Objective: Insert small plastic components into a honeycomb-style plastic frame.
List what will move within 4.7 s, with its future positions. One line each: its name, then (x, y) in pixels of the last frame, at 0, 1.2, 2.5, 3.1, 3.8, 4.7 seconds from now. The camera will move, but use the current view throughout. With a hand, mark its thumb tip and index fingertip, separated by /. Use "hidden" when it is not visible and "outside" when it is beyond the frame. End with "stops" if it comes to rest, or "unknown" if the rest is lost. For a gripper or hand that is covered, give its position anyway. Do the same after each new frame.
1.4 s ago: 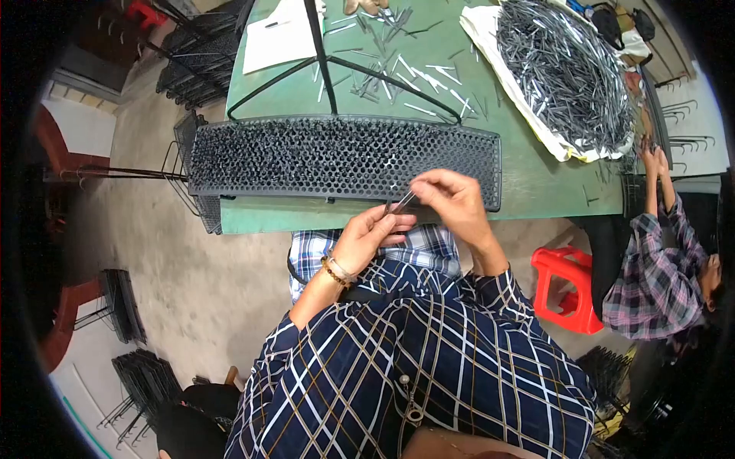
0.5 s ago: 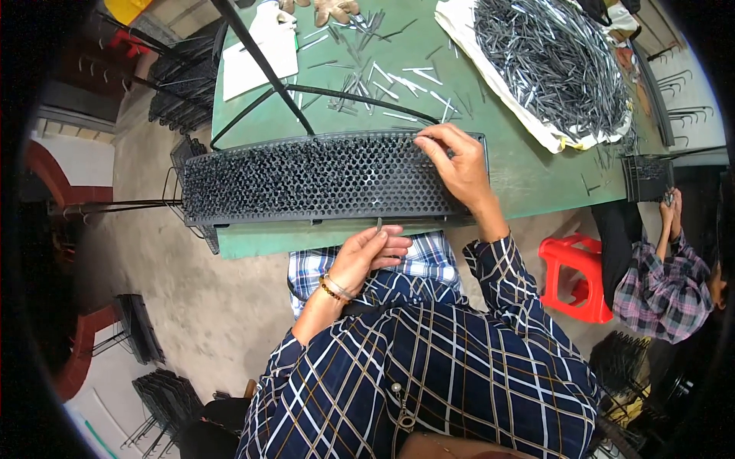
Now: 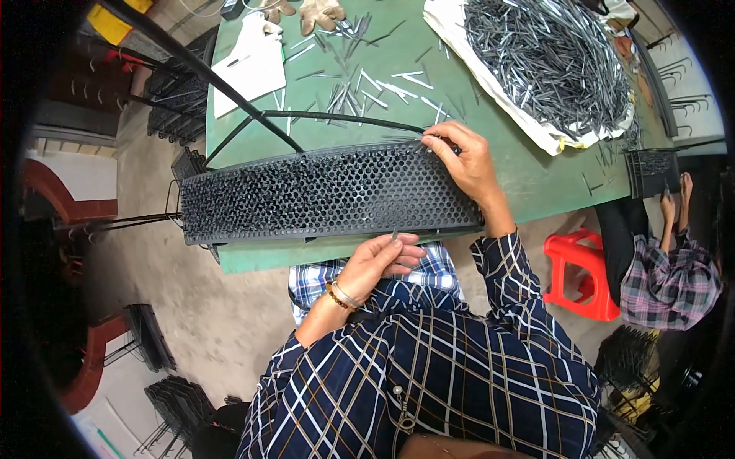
right hand: (430, 141)/(430, 135) (423, 150)/(422, 144) (447, 139)/(447, 134) (468, 143)/(470, 136) (541, 164)/(541, 165) (539, 168)/(540, 171)

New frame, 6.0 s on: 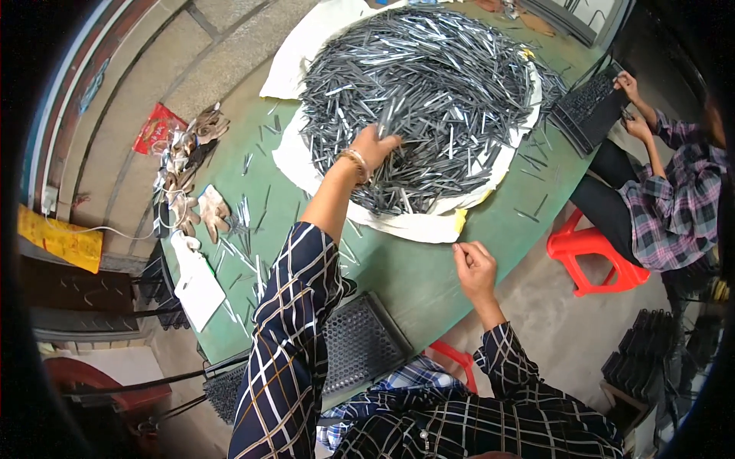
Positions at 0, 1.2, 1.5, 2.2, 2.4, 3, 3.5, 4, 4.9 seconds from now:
bunch of thin grey plastic strips: (393, 118) (370, 140) (352, 143) (356, 208) (341, 248) (361, 385) (351, 394) (351, 390) (344, 396)
thin grey plastic strip: hidden hidden hidden hidden hidden (365, 358) (307, 347) (308, 344) hidden
left hand: (395, 140)/(382, 140) (394, 159)/(374, 144) (382, 153)/(362, 147) (363, 193)/(368, 199) (350, 237)/(354, 239) (373, 387)/(377, 373) (359, 395)/(364, 383) (357, 389)/(364, 379) (351, 394)/(356, 384)
right hand: (458, 248)/(460, 249) (393, 154)/(370, 151) (386, 154)/(368, 152) (347, 145)/(326, 160) (328, 190)/(315, 207) (361, 342)/(358, 340) (312, 346)/(307, 339) (315, 343)/(308, 338) (332, 376)/(335, 372)

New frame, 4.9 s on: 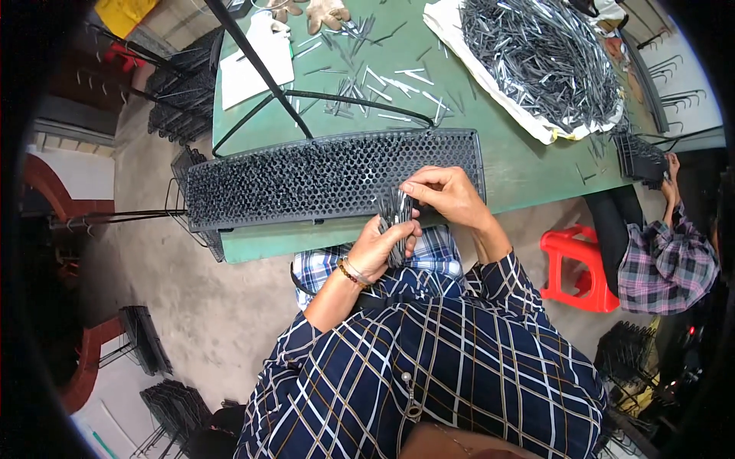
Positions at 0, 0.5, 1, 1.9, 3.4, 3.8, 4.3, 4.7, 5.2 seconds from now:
left hand: (412, 222)/(416, 215) (415, 228)/(419, 221) (411, 228)/(418, 221) (411, 228)/(417, 217) (414, 231)/(421, 231) (414, 223)/(422, 224) (415, 218)/(421, 214) (411, 213)/(418, 211) (418, 225)/(424, 224)
right hand: (408, 187)/(406, 189) (433, 126)/(428, 124) (424, 136)/(421, 131) (410, 167)/(411, 162) (421, 140)/(422, 128) (413, 190)/(414, 186) (413, 193)/(408, 191) (417, 189)/(412, 186) (449, 129)/(446, 122)

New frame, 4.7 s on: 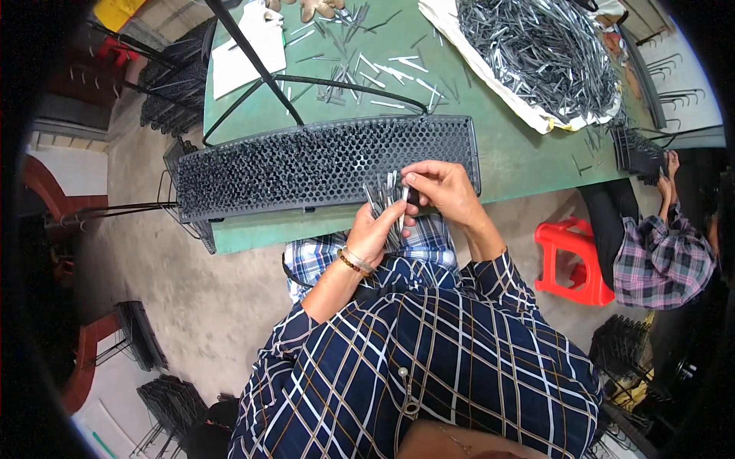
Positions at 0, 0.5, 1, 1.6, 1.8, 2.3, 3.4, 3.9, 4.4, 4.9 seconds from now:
bunch of thin grey plastic strips: (388, 207) (397, 217) (395, 218) (398, 211) (397, 208) (397, 217) (401, 217) (402, 221) (403, 216) (397, 215)
thin grey plastic strip: hidden hidden hidden (408, 186) (420, 170) (439, 116) hidden hidden hidden hidden
thin grey plastic strip: hidden hidden hidden hidden hidden hidden hidden hidden (414, 195) (432, 171)
left hand: (403, 203)/(410, 200) (410, 214)/(416, 214) (409, 217)/(414, 218) (412, 209)/(416, 208) (408, 207)/(415, 205) (409, 213)/(415, 215) (414, 214)/(420, 217) (415, 220)/(419, 218) (417, 214)/(421, 209) (411, 210)/(418, 211)
right hand: (409, 178)/(404, 175) (442, 116)/(438, 110) (424, 124)/(422, 116) (414, 172)/(412, 175) (435, 149)/(429, 150) (452, 109)/(452, 103) (454, 120)/(454, 116) (444, 123)/(445, 112) (416, 180)/(415, 186) (442, 144)/(437, 152)

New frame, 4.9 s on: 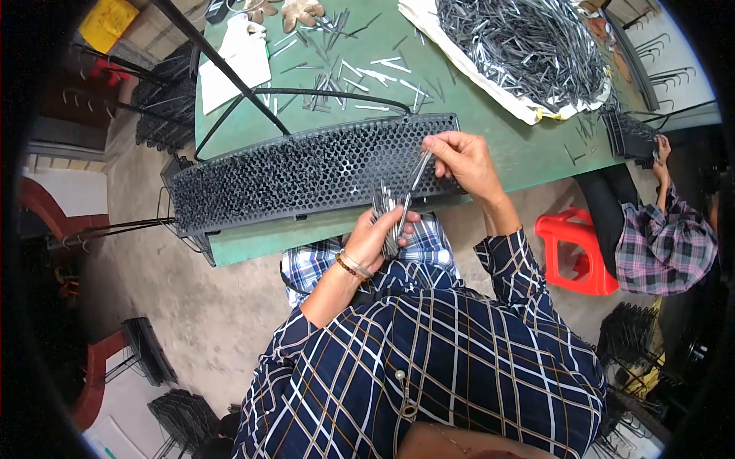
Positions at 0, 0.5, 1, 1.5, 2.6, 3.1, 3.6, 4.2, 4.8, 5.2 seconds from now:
thin grey plastic strip: (420, 170) (409, 192) hidden hidden hidden hidden hidden hidden hidden hidden
thin grey plastic strip: hidden hidden hidden hidden hidden hidden hidden hidden (426, 164) (418, 111)
right hand: (428, 142)/(425, 151) (412, 177)/(408, 176) (446, 109)/(444, 105) (439, 118)/(438, 114) (410, 192)/(408, 188) (408, 190)/(405, 190) (430, 177)/(427, 171) (414, 205)/(411, 199) (440, 153)/(434, 148) (428, 114)/(427, 106)

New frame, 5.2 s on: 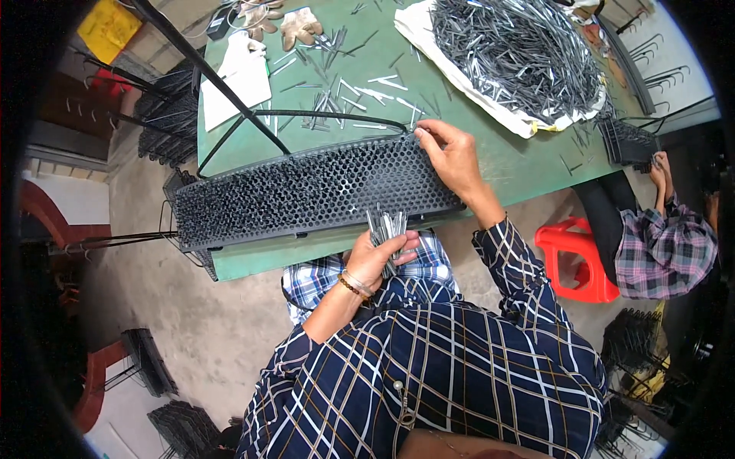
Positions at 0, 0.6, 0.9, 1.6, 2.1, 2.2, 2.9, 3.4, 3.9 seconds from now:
left hand: (403, 236)/(407, 230) (403, 235)/(406, 230) (406, 236)/(410, 231) (399, 225)/(403, 216) (401, 231)/(407, 226) (400, 232)/(406, 227) (406, 235)/(414, 232) (404, 232)/(412, 231) (399, 226)/(408, 218)
right hand: (421, 133)/(420, 124) (411, 144)/(411, 136) (422, 136)/(422, 130) (404, 207)/(401, 208) (435, 128)/(435, 124) (432, 130)/(434, 125) (426, 142)/(425, 133) (426, 146)/(423, 136) (401, 211)/(399, 212)

